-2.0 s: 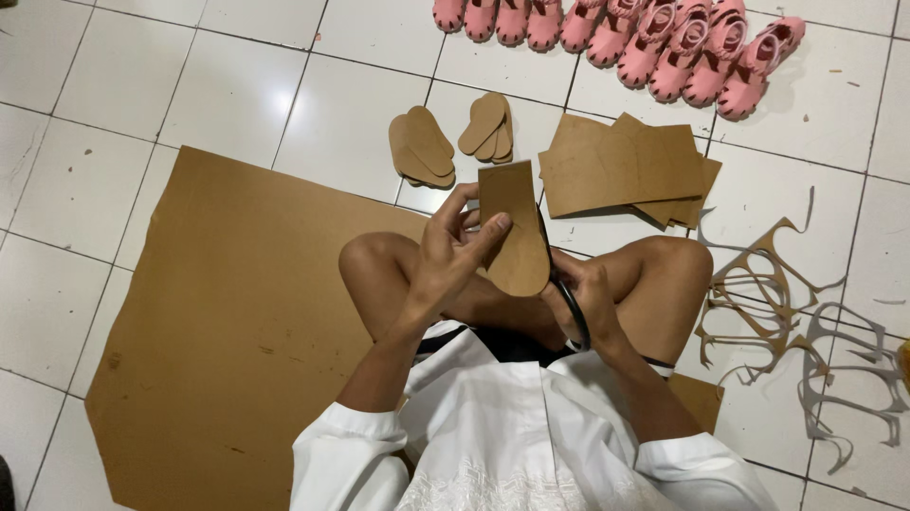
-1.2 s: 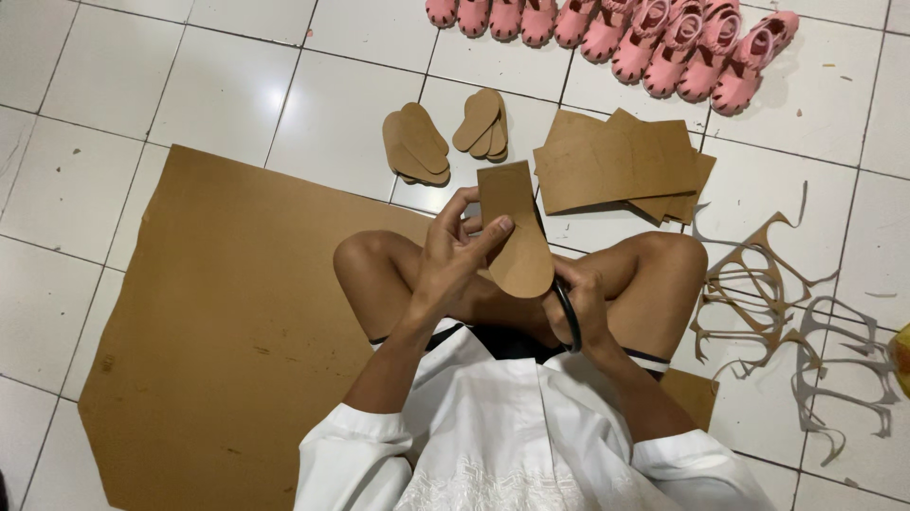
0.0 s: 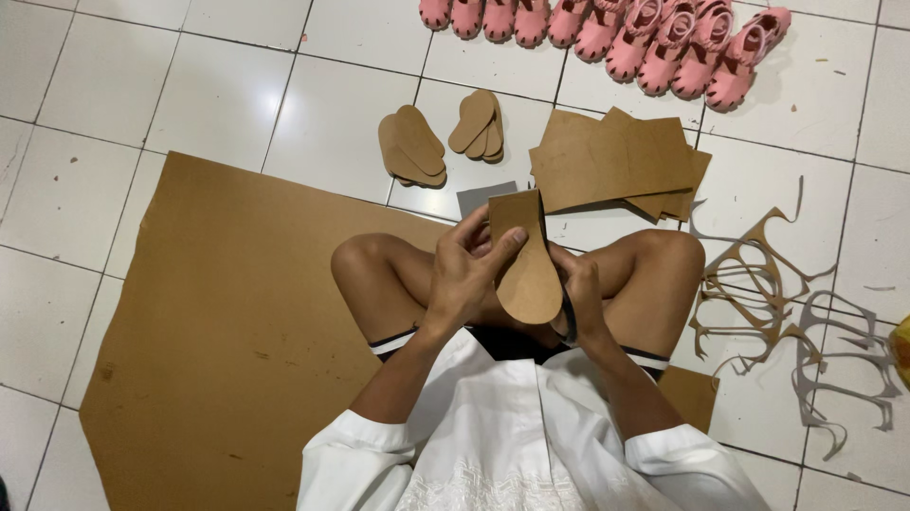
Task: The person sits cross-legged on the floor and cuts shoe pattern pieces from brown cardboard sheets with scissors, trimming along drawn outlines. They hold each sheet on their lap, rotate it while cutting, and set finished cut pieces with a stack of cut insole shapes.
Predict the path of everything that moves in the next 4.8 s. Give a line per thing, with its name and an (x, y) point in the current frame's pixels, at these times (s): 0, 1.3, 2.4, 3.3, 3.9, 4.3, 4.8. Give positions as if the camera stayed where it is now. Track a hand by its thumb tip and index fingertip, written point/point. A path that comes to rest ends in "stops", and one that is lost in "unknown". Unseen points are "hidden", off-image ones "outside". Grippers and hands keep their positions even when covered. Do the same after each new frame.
black scissors: (557, 277) (554, 268) (558, 273) (532, 235) (536, 248) stops
brown cardboard insole piece: (523, 258) (520, 280) (502, 275) (471, 226) (466, 226) (464, 224) (468, 218)
left hand: (520, 233)/(514, 203) (526, 255)/(526, 222) (520, 257)/(521, 224) (500, 212)/(481, 181) (497, 217)/(483, 180) (495, 217)/(485, 178) (496, 214)/(497, 201)
right hand: (530, 274)/(528, 252) (541, 273)/(537, 258) (538, 282)/(536, 268) (512, 231)/(511, 235) (515, 243)/(515, 255) (518, 247)/(514, 245) (516, 239)/(517, 245)

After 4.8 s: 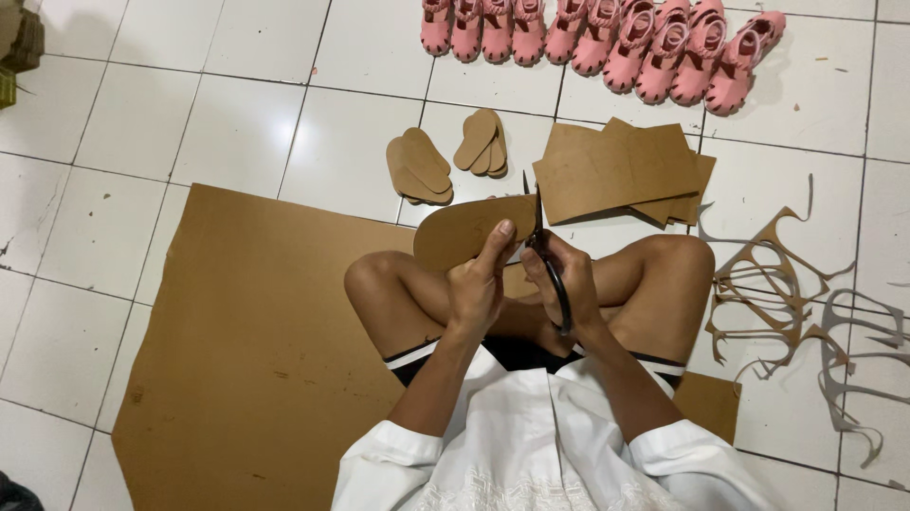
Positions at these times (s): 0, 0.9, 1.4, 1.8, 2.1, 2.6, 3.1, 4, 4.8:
black scissors: (545, 255) (542, 264) (540, 262) (540, 265) (541, 269) (543, 275) (542, 276) (544, 284) (546, 288)
brown cardboard insole piece: (473, 231) (465, 218) (465, 222) (461, 220) (460, 216) (460, 207) (467, 216) (468, 219) (473, 223)
left hand: (500, 226)/(502, 214) (491, 221)/(489, 215) (495, 231)/(496, 226) (493, 232)/(494, 228) (493, 234)/(489, 231) (489, 231)/(485, 222) (492, 235)/(494, 229) (494, 240)/(492, 234) (498, 245)/(496, 238)
right hand: (522, 250)/(524, 256) (519, 261)/(518, 260) (519, 260)/(524, 269) (519, 266)/(516, 263) (521, 270)/(520, 266) (520, 276)/(522, 275) (519, 279)/(516, 268) (522, 288)/(528, 291) (526, 290)/(533, 298)

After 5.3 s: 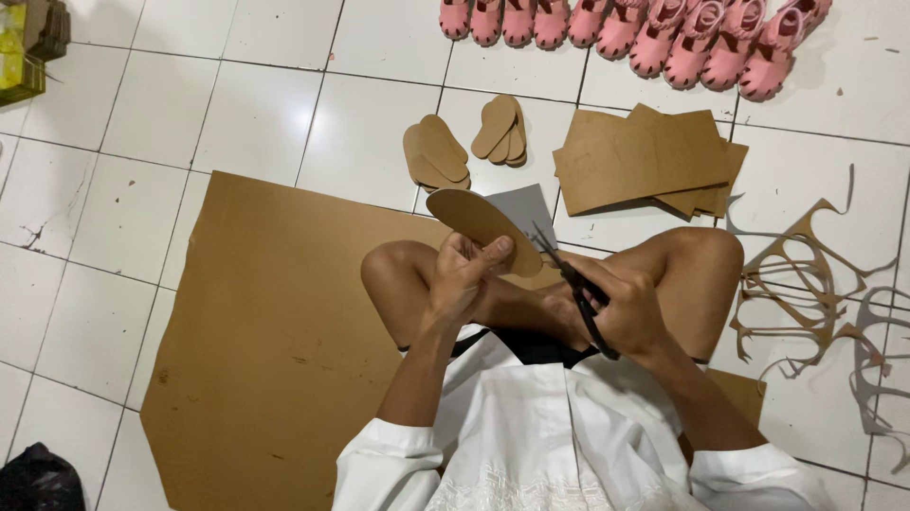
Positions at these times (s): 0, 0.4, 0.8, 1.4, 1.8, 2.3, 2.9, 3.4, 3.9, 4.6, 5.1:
black scissors: (573, 284) (570, 291) (599, 263) (592, 274) (592, 279) (619, 293) (615, 296) (633, 309) (625, 290) (611, 287) (605, 238)
brown cardboard insole piece: (483, 230) (486, 238) (473, 214) (504, 267) (520, 274) (335, 193) (450, 161) (484, 131) stops
grey-backed brown cardboard sheet with drawn outlines: (523, 213) (523, 213) (523, 213) (523, 213) (523, 213) (523, 213) (523, 213) (517, 212) (522, 212) (537, 216) (551, 197)
left hand: (503, 242)/(508, 234) (510, 252)/(509, 241) (494, 232)/(491, 221) (517, 266)/(510, 270) (526, 270)/(522, 266) (370, 187)/(372, 160) (407, 135)/(495, 125) (479, 173)/(471, 187) (510, 219)/(489, 204) (505, 201)/(514, 187) (518, 231)/(535, 225)
right hand: (555, 297)/(558, 254) (548, 309)/(562, 268) (576, 266)/(574, 269) (566, 277)/(563, 276) (555, 295)/(554, 274) (593, 296)/(591, 288) (592, 298)/(587, 293) (606, 298)/(604, 296) (597, 269)/(598, 272) (585, 259)/(581, 279) (577, 221)/(570, 208)

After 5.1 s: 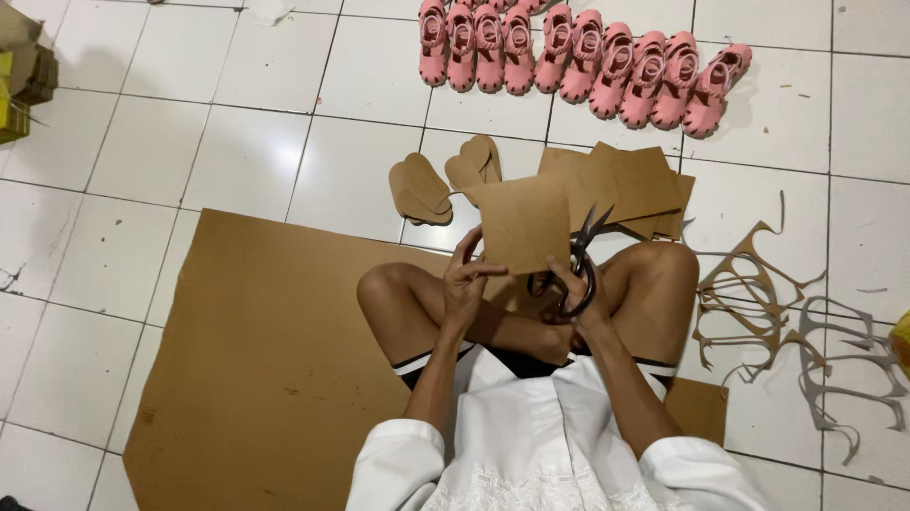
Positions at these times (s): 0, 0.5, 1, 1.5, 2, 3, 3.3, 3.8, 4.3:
black scissors: (576, 260) (589, 239) (606, 251) (533, 292) (542, 275) (542, 278) (544, 280) (544, 280) (552, 283)
grey-backed brown cardboard sheet with drawn outlines: (525, 224) (525, 227) (543, 250) (463, 175) (478, 182) (502, 203) (502, 206) (503, 217) (503, 220)
left hand: (498, 256)/(513, 250) (501, 241)/(503, 228) (526, 276)/(517, 263) (458, 194)/(452, 193) (463, 210)/(460, 198) (488, 228)/(488, 213) (489, 231)/(488, 215) (480, 222)/(485, 211) (489, 226)/(492, 208)
right hand: (551, 245)/(544, 234) (560, 238)/(568, 219) (568, 253)/(574, 239) (517, 290)/(516, 273) (520, 275)/(519, 249) (525, 282)/(524, 277) (529, 285)/(533, 286) (526, 283)/(522, 266) (533, 284)/(530, 272)

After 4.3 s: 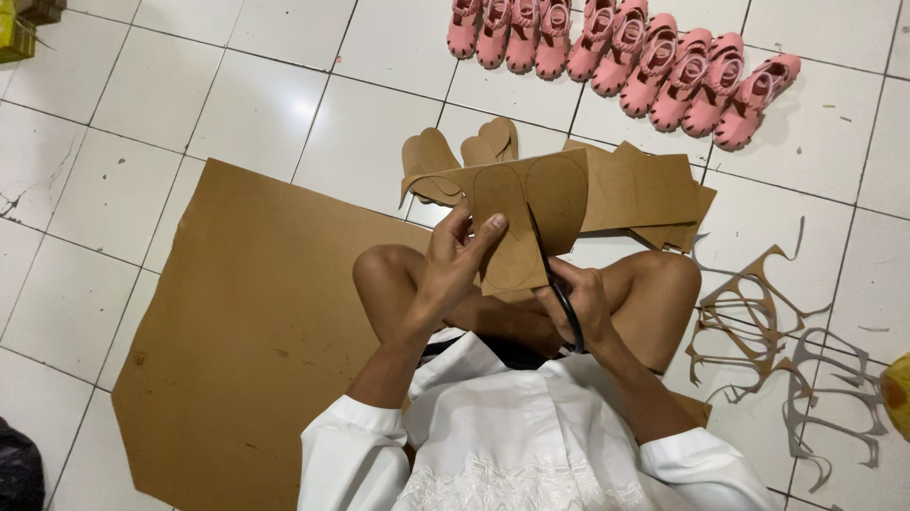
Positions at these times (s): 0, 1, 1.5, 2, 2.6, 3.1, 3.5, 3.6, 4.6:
black scissors: (555, 284) (560, 285) (560, 282) (556, 278) (554, 275) (554, 273) (555, 275) (555, 275) (540, 237)
grey-backed brown cardboard sheet with drawn outlines: (515, 217) (522, 236) (524, 252) (523, 260) (521, 275) (515, 282) (505, 284) (502, 283) (471, 216)
left hand: (500, 220)/(505, 201) (506, 218)/(504, 214) (509, 218)/(509, 212) (514, 229)/(515, 219) (518, 241)/(520, 235) (521, 246)/(521, 245) (521, 247)/(513, 251) (521, 246)/(510, 251) (500, 208)/(484, 175)
right hand: (536, 283)/(534, 269) (543, 288)/(539, 271) (531, 280)/(533, 266) (531, 279)/(532, 266) (537, 275)/(535, 266) (544, 280)/(548, 274) (542, 285)/(545, 278) (540, 285)/(544, 280) (520, 238)/(523, 248)

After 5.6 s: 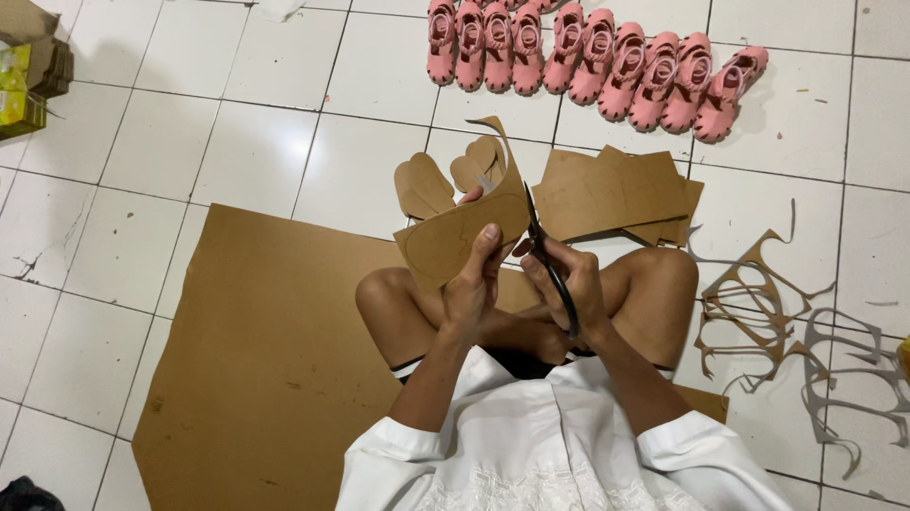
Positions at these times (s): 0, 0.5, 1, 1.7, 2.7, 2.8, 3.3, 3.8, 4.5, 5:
black scissors: (543, 255) (535, 250) (539, 253) (545, 258) (539, 251) (538, 251) (540, 263) (544, 272) (547, 276) (551, 278)
grey-backed brown cardboard sheet with drawn outlines: (459, 237) (458, 228) (459, 230) (463, 227) (461, 197) (460, 199) (459, 194) (463, 190) (473, 188) (484, 202)
left hand: (489, 227)/(479, 192) (492, 223)/(490, 212) (491, 227)/(492, 218) (497, 234)/(501, 222) (498, 222)/(489, 212) (497, 222)/(488, 212) (497, 224)/(491, 217) (497, 225)/(492, 215) (489, 211)/(486, 205) (496, 222)/(493, 202)
right hand: (522, 257)/(522, 255) (515, 253)/(517, 254) (520, 254)/(520, 258) (525, 258)/(529, 256) (518, 253)/(524, 256) (519, 256)/(522, 256) (521, 266)/(520, 261) (524, 272)/(526, 270) (526, 277)/(529, 276) (529, 276)/(533, 277)

